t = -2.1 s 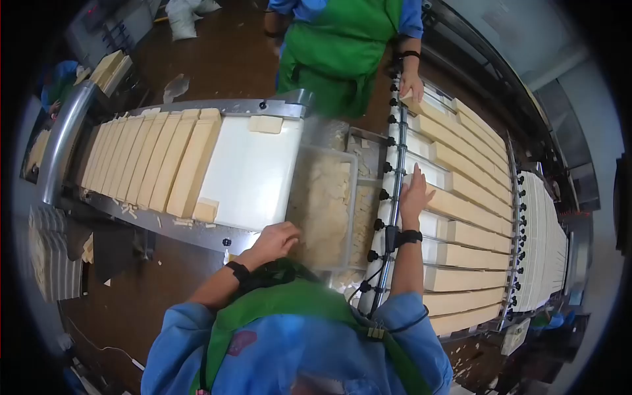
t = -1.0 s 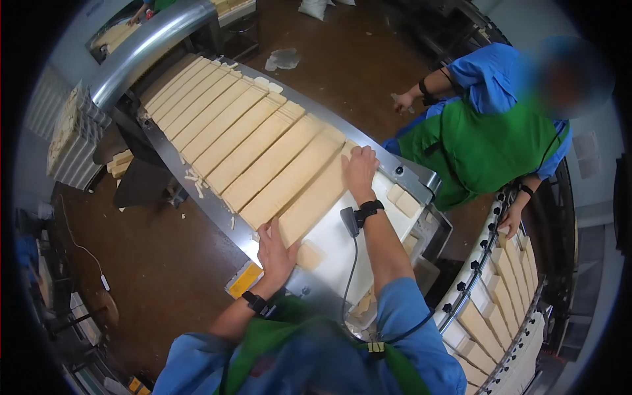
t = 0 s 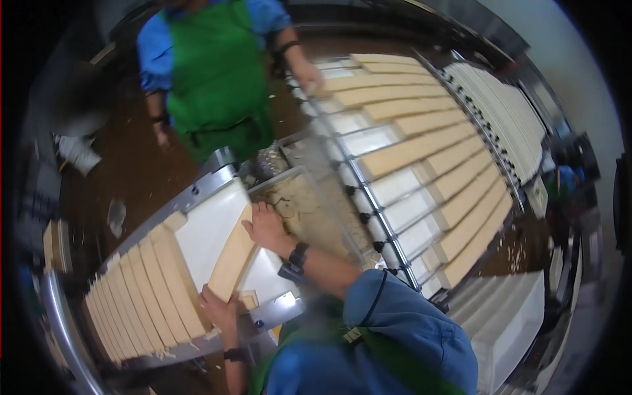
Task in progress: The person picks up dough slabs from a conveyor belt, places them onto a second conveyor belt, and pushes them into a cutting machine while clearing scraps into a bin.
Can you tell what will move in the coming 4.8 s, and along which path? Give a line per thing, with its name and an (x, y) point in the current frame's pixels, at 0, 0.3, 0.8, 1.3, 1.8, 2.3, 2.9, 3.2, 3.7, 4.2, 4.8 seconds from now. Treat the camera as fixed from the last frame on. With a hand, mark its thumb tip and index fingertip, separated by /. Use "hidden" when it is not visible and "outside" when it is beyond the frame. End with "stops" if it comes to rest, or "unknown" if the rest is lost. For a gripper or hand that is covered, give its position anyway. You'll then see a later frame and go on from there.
long beige dough slab: (233, 257) (335, 214) (405, 185) (415, 182) (423, 180) (426, 183) (424, 185) (427, 185) (424, 183) (417, 185) (410, 187)
left hand: (234, 296)/(207, 283) (296, 251)/(282, 225) (373, 213)/(370, 176) (383, 194)/(375, 167) (352, 204)/(354, 182) (322, 287)/(327, 277) (322, 300)/(322, 291) (321, 301)/(322, 292) (319, 301)/(321, 291) (316, 302)/(316, 295) (318, 302)/(312, 295)
right hand: (246, 221)/(258, 208) (365, 180)/(376, 173) (407, 165)/(417, 170) (399, 183)/(416, 173) (375, 200)/(379, 181) (374, 201)/(376, 194) (374, 201)/(374, 194) (374, 200)/(375, 194) (370, 202)/(373, 193) (369, 193)/(384, 178) (370, 198)/(365, 191)

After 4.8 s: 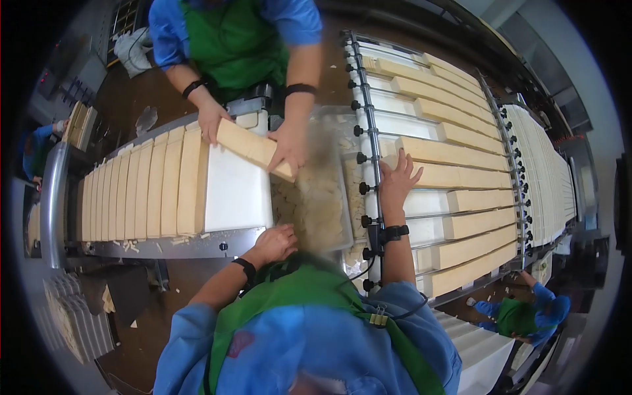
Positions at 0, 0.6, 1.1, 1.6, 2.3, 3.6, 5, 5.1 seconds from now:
long beige dough slab: (190, 181) (190, 181) (169, 175) (174, 178) (255, 165) (434, 196) (438, 199) (438, 199)
long beige dough slab: (155, 188) (155, 188) (155, 188) (155, 188) (155, 188) (155, 188) (182, 181) (182, 181)
left hand: (294, 250)/(292, 241) (242, 219)/(238, 212) (204, 221)/(178, 218) (206, 219)/(182, 215) (239, 216)/(216, 193) (387, 200)/(391, 181) (198, 220)/(174, 215) (200, 221)/(175, 214)
right hand: (384, 171)/(382, 162) (383, 170)/(384, 151) (229, 147)/(226, 131) (196, 139)/(201, 130) (276, 142)/(291, 138) (395, 204)/(412, 188) (186, 140)/(192, 130) (186, 139)/(191, 129)

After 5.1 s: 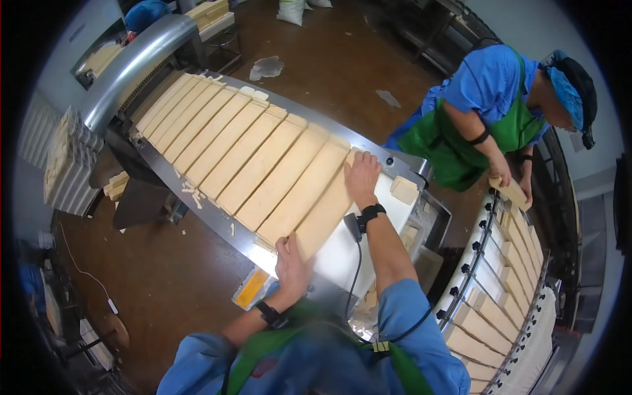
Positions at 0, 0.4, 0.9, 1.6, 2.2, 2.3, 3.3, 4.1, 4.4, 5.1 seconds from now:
long beige dough slab: (324, 208) (331, 215) (361, 237) (436, 357) (453, 364) stops
long beige dough slab: (279, 179) (279, 179) (279, 179) (279, 179) (279, 179) (279, 179) (279, 179) (314, 204) (319, 206) (349, 230)
left hand: (313, 258)/(292, 232) (319, 258)/(300, 233) (336, 270)/(332, 240) (438, 373)/(453, 358) (442, 360)/(460, 358) (440, 355)/(459, 353) (300, 263)/(283, 245) (299, 252)/(278, 229) (307, 250)/(284, 228) (333, 266)/(327, 227)
right hand: (346, 164)/(357, 159) (354, 175)/(367, 169) (406, 225)/(417, 227) (469, 364)/(465, 363) (439, 362)/(456, 357) (436, 361)/(454, 354) (407, 264)/(424, 241) (343, 158)/(346, 153) (347, 166)/(350, 161) (400, 222)/(408, 222)

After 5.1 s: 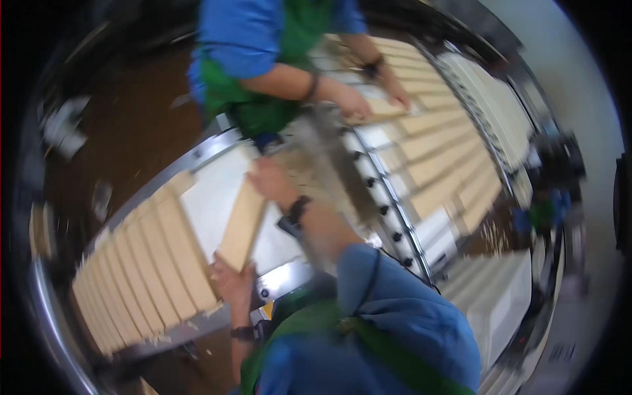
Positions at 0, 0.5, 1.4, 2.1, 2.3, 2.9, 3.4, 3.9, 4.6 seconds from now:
long beige dough slab: (243, 222) (381, 220) (443, 226) (453, 220) (454, 218) (449, 220) (447, 221) (445, 218) (450, 214)
left hand: (252, 265)/(213, 253) (341, 253)/(334, 225) (438, 248)/(437, 226) (414, 242)/(429, 222) (372, 232)/(372, 212) (333, 264)/(336, 256) (339, 270)/(337, 263) (337, 273)/(336, 265) (313, 290)/(312, 285)
right hand: (248, 179)/(254, 171) (419, 198)/(427, 193) (455, 208)/(467, 202) (429, 246)/(430, 236) (430, 244)/(428, 237) (425, 242)/(425, 238) (425, 242)/(422, 239) (422, 240)/(420, 226) (411, 244)/(419, 218)

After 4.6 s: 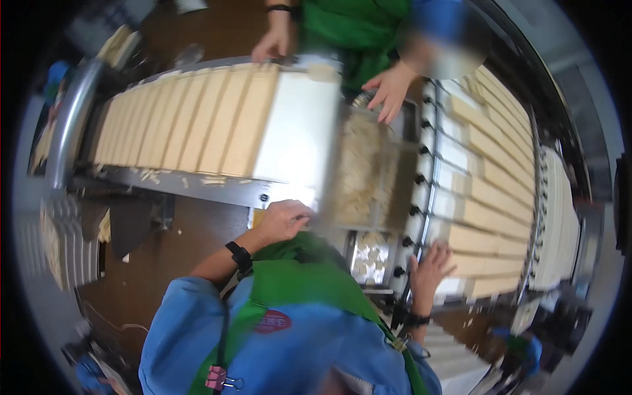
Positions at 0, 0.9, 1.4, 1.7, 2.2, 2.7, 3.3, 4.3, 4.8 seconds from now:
long beige dough slab: (223, 119) (216, 128) (222, 121) (249, 118) (309, 130) (457, 290) (473, 304) (475, 283) (475, 283)
left hand: (305, 219)/(308, 213) (221, 168)/(200, 156) (228, 163)/(204, 152) (239, 157)/(218, 140) (268, 167)/(255, 140) (408, 294)/(431, 270) (430, 294)/(440, 274) (341, 186)/(348, 169) (214, 179)/(198, 173)
right hand: (414, 257)/(438, 240) (229, 93)/(231, 80) (235, 78)/(246, 72) (282, 80)/(293, 76) (340, 115)/(356, 113) (483, 293)/(482, 290) (455, 291)/(472, 290) (418, 244)/(440, 222) (296, 138)/(286, 100)

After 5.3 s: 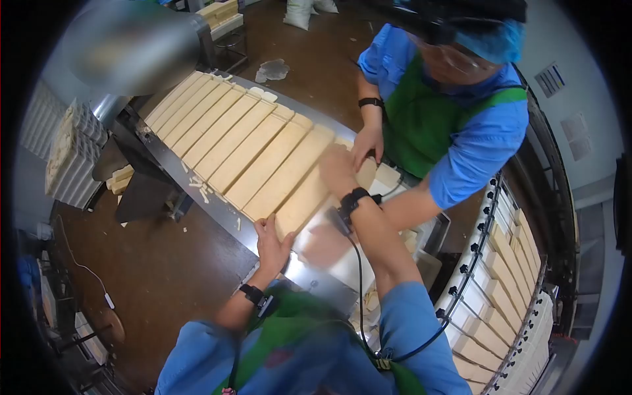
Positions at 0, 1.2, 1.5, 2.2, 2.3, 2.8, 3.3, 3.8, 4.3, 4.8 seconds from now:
long beige dough slab: (306, 197) (367, 236) (449, 276) (488, 305) (491, 304) (499, 312) (501, 316) (500, 312) (489, 309) (489, 309)
long beige dough slab: (286, 174) (286, 174) (286, 174) (286, 174) (286, 174) (286, 174) (286, 174) (286, 174) (317, 199) (328, 206)
left hand: (290, 234)/(271, 214) (327, 253)/(330, 224) (407, 272)/(425, 252) (472, 301)/(490, 281) (477, 300)/(492, 281) (475, 285)/(481, 276) (428, 276)/(440, 261) (392, 290)/(404, 279) (316, 255)/(296, 236) (317, 250)/(296, 228)
right hand: (325, 161)/(330, 153) (403, 233)/(414, 235) (474, 280)/(481, 283) (492, 300)/(489, 309) (493, 300)/(494, 309) (478, 290)/(491, 287) (475, 289)/(476, 285) (470, 289)/(486, 276) (449, 250)/(463, 237) (356, 165)/(364, 156)

